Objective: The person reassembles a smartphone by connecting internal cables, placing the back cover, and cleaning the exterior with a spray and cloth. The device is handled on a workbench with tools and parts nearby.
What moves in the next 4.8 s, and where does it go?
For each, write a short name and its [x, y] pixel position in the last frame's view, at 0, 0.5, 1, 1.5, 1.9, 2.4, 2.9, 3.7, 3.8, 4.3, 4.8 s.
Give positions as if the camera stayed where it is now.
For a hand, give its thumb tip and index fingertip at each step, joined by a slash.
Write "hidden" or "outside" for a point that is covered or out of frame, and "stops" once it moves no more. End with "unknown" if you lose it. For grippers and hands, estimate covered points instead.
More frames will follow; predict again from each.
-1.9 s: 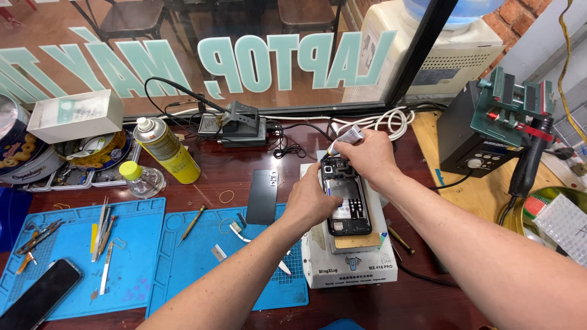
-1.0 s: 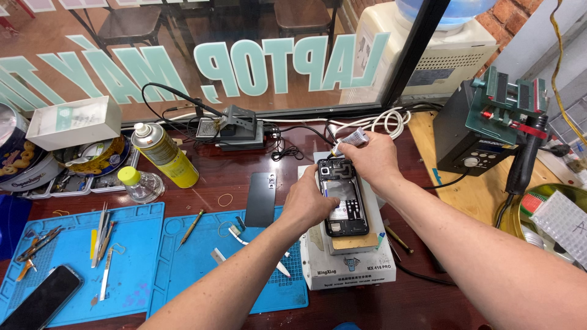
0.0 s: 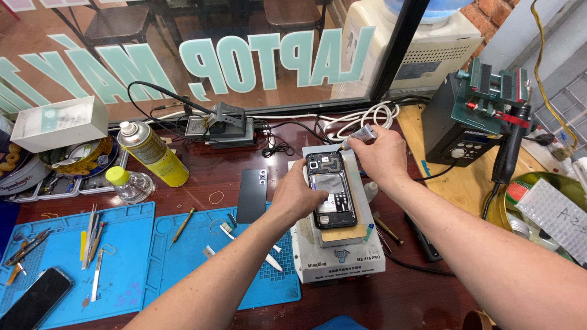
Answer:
black smartphone body: [331, 190] [331, 190] [332, 190] [331, 191] [333, 191] [332, 192] [336, 195] [338, 202] [339, 203] [331, 159] [338, 184]
yellow and silver glue tube: [360, 137] [362, 143] [365, 149] [366, 164] [372, 176] [377, 188] [410, 169] [392, 180] [393, 181] [391, 178] [390, 158]
left hand: [325, 196]/[305, 163] [326, 195]/[306, 161] [326, 195]/[306, 162] [326, 196]/[306, 161] [327, 197]/[306, 162] [326, 197]/[306, 162] [308, 174]/[343, 151] [321, 186]/[346, 185] [319, 188]/[344, 185] [315, 186]/[302, 152] [354, 195]/[325, 186]
right hand: [350, 141]/[356, 143] [353, 146]/[361, 148] [354, 152]/[359, 151] [357, 167]/[360, 165] [362, 179]/[366, 179] [367, 192]/[370, 191] [405, 165]/[403, 166] [395, 178]/[392, 178] [395, 178]/[392, 177] [395, 176]/[391, 177] [393, 155]/[390, 157]

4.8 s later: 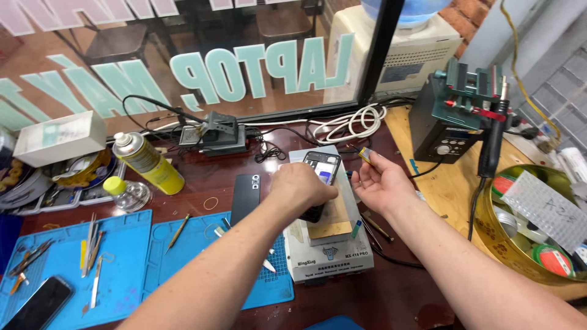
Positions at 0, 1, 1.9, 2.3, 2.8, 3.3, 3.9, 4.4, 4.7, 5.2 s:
yellow and silver glue tube: [369, 157] [321, 143] [315, 136] [320, 125] [330, 131] [352, 138] [347, 158] [342, 184] [336, 204] [322, 222]
left hand: [332, 193]/[306, 186] [296, 186]/[286, 174] [303, 188]/[287, 167] stops
right hand: [371, 153]/[369, 155] [310, 155]/[312, 152] [307, 147]/[305, 138] [313, 136]/[315, 134] [323, 137]/[327, 135] [345, 144]/[351, 142] [340, 163]/[348, 163] [336, 188]/[342, 187] [330, 207]/[336, 204] [322, 223]/[328, 221]

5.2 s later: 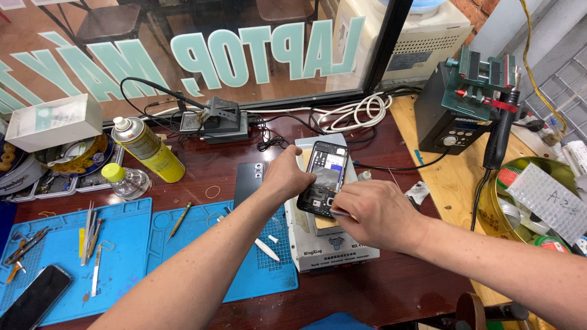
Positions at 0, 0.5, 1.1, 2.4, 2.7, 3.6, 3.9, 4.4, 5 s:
yellow and silver glue tube: [339, 212] [329, 206] [329, 175] [291, 143] [252, 158] [226, 187] [243, 200] [256, 199] [275, 197]
left hand: [314, 179]/[297, 152] [316, 180]/[293, 142] [316, 180]/[294, 144] [283, 165]/[290, 174] [242, 178]/[246, 179] [209, 164]/[219, 167] [238, 176]/[243, 182] [276, 243]/[278, 236] [285, 159]/[284, 168]
right hand: [340, 213]/[347, 212] [329, 208]/[335, 206] [320, 188]/[319, 186] [282, 158]/[285, 160] [242, 172]/[246, 168] [308, 101]/[308, 113] [340, 120]/[339, 130] [339, 138]/[337, 148] [298, 169]/[292, 157]

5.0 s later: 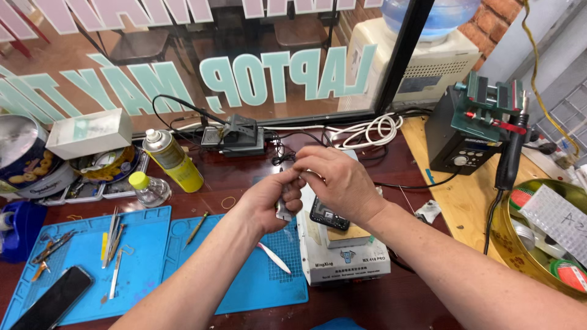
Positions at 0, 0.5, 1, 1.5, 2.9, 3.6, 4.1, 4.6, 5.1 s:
yellow and silver glue tube: [283, 204] [281, 201] [300, 182] [306, 182] [305, 181] [296, 169] [288, 183] [229, 184] [216, 202]
small white glue cap: hidden hidden [313, 154] [318, 135] [316, 142] [312, 163] [305, 181] hidden hidden
left hand: [294, 168]/[293, 177] [303, 165]/[305, 168] [310, 157]/[317, 161] [314, 163]/[328, 164] [312, 162]/[329, 162] [314, 170]/[303, 172] [302, 184]/[292, 177] [237, 186]/[232, 188] [275, 200]/[252, 188]
right hand: [305, 175]/[300, 165] [322, 152]/[315, 139] [316, 154]/[315, 152] [320, 127]/[319, 121] [318, 132]/[315, 128] [309, 151]/[312, 156] [296, 170]/[307, 180] [286, 167]/[290, 166] [336, 153]/[335, 152]

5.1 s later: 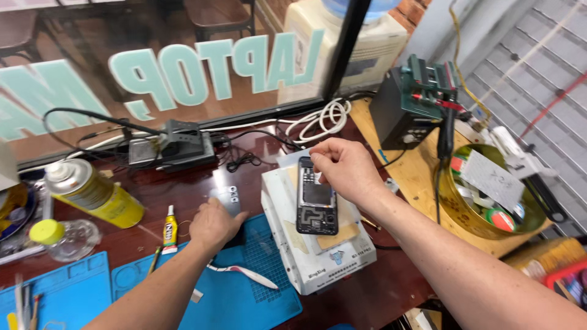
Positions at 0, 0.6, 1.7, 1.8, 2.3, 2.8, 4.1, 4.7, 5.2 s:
black smartphone body: [317, 195] [317, 195] [314, 199] [314, 198] [309, 192] [313, 178] [319, 189] [319, 183] [319, 179]
dark phone back cover: [227, 211] [243, 191] [353, 156] [353, 153] [364, 167] [383, 146] [347, 189] [352, 181] [353, 178]
left hand: [244, 215]/[214, 208] [206, 190]/[207, 188] [279, 217]/[286, 224] [279, 214]/[287, 222] [268, 183]/[281, 194] [265, 165]/[282, 164] [283, 166]/[292, 165] [293, 165]/[291, 155] [303, 166]/[291, 156]
right hand: [315, 158]/[311, 157] [317, 162]/[311, 162] [332, 154]/[325, 157] [333, 154]/[325, 158] [344, 160]/[331, 165] [361, 152]/[350, 149] [322, 175]/[317, 167] [325, 168]/[319, 169] [326, 163]/[321, 167]

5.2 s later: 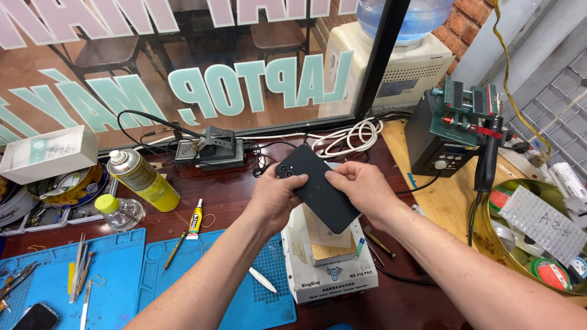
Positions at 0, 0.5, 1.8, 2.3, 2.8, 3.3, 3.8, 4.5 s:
black smartphone body: [317, 190] [319, 186] [317, 180] [314, 177] [305, 171] [301, 171] [308, 184] [318, 194]
dark phone back cover: [317, 189] [319, 185] [317, 180] [314, 177] [305, 171] [301, 170] [308, 184] [318, 194]
left hand: [304, 175]/[298, 165] [305, 176]/[307, 169] [307, 171]/[309, 168] [304, 166]/[307, 161] [295, 161]/[297, 157] [295, 166]/[294, 159] [299, 167]/[303, 163] [306, 164]/[311, 164]
right hand: [327, 175]/[325, 178] [330, 174]/[324, 176] [326, 181]/[321, 171] [323, 177]/[318, 168] [323, 172]/[310, 172] [321, 182]/[311, 173] [317, 177]/[313, 177] [323, 164]/[319, 162]

